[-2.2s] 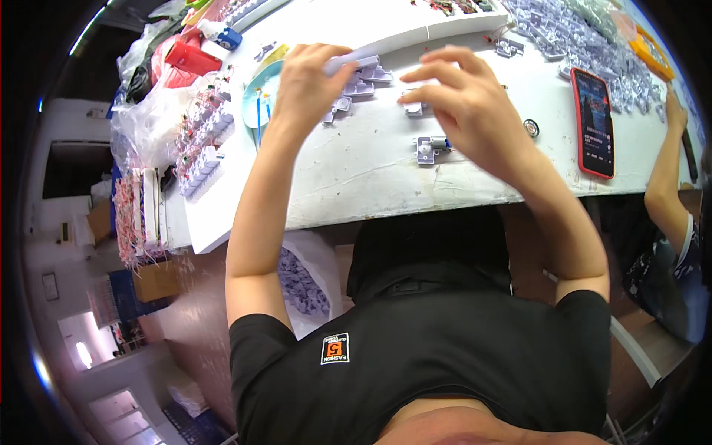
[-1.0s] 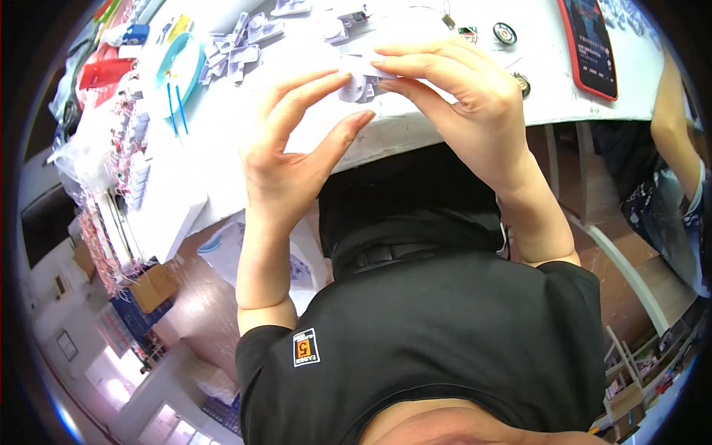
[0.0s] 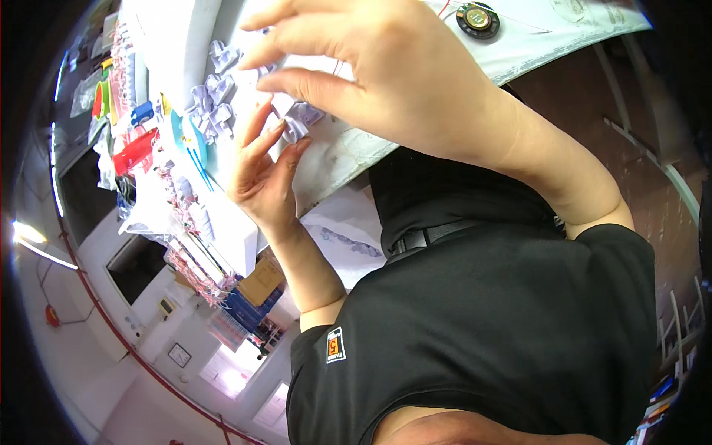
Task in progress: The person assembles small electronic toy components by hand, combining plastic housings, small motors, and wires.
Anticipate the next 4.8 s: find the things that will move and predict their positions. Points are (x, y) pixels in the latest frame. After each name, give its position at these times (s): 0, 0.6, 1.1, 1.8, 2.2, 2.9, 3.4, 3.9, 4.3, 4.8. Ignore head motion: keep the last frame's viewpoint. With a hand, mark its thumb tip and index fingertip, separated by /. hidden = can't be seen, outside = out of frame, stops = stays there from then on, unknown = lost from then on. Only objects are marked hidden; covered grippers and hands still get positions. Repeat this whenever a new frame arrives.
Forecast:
lavender plastic housing cover: (285, 113) (285, 97) (298, 106) (315, 90) (306, 77) (226, 133) (248, 123) (250, 138) (239, 141) (241, 153)
lavender motor housing with wired speaker: (299, 120) (299, 120) (308, 117) (319, 112) (302, 106) (223, 163) (244, 148) (252, 138) (247, 139) (241, 171)
left hand: (306, 145)/(275, 123) (302, 141)/(278, 123) (317, 136)/(304, 114) (325, 123)/(319, 106) (315, 110)/(291, 86) (247, 153)/(183, 136) (267, 146)/(233, 130) (229, 156)/(243, 135) (218, 165)/(247, 121) (257, 170)/(227, 151)
right hand: (307, 63)/(296, 46) (336, 29)/(312, 12) (343, 82)/(299, 83) (343, 92)/(326, 83) (333, 71)/(320, 51) (273, 129)/(211, 124) (277, 125)/(230, 122) (223, 123)/(185, 97) (231, 109)/(204, 89) (251, 167)/(233, 132)

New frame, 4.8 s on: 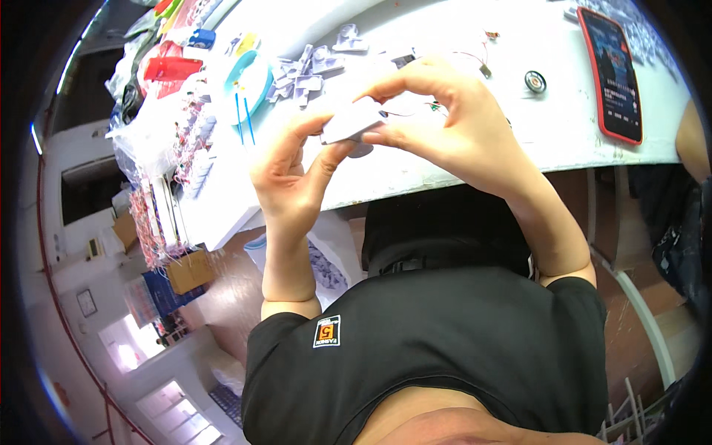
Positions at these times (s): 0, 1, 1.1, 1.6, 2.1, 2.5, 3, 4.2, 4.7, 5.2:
lavender plastic housing cover: (354, 122) (350, 130) (349, 135) (349, 136) (300, 164) (197, 174) (136, 206) (210, 202) (226, 204) (220, 198)
lavender motor housing with wired speaker: (358, 135) (354, 142) (352, 146) (352, 144) (306, 169) (204, 180) (137, 205) (213, 203) (229, 205) (223, 199)
left hand: (347, 145)/(332, 114) (345, 158)/(324, 119) (350, 157)/(335, 128) (344, 160)/(318, 120) (286, 170)/(295, 151) (195, 190)/(182, 167) (128, 218)/(122, 201) (208, 215)/(203, 206) (229, 216)/(219, 209) (221, 209)/(214, 204)
right hand: (371, 137)/(367, 103) (380, 139)/(364, 118) (376, 142)/(363, 121) (374, 143)/(357, 125) (361, 163)/(321, 111) (318, 164)/(309, 148) (242, 169)/(237, 166) (208, 141)/(211, 137) (213, 141)/(216, 137) (213, 141)/(218, 131)

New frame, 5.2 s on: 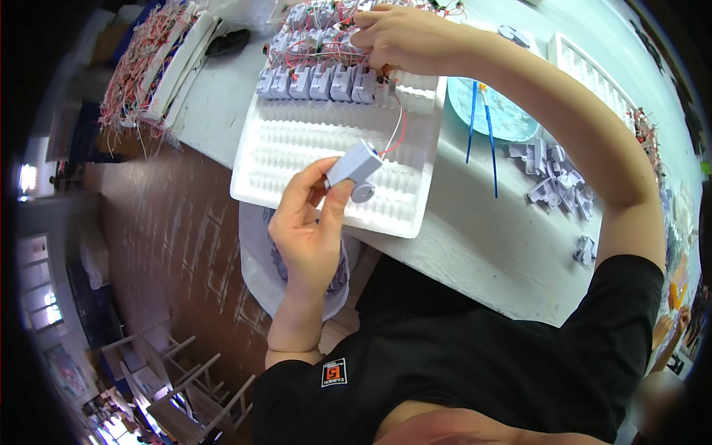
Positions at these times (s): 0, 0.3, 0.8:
lavender plastic housing cover: (356, 167) (345, 85) (375, 74)
lavender motor housing with wired speaker: (363, 174) (353, 92) (380, 82)
left hand: (346, 182)/(333, 160) (335, 101)/(324, 83) (364, 84)/(354, 68)
right hand: (377, 71)/(389, 67) (409, 70)/(376, 54) (395, 62)/(396, 56)

